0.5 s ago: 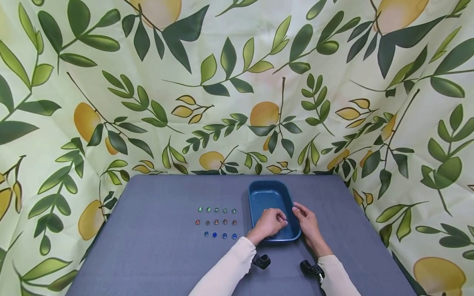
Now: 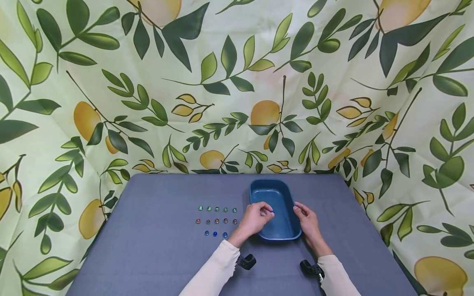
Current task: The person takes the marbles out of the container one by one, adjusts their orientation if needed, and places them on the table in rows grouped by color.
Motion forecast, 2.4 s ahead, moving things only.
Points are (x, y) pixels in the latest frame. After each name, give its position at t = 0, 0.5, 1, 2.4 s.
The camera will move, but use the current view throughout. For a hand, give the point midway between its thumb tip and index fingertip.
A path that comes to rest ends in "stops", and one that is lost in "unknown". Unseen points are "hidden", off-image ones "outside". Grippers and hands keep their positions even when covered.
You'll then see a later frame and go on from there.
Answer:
blue glass marble: (273, 214) (253, 208) (227, 207) (197, 232)
left hand: (276, 216) (256, 210) (229, 210) (198, 234)

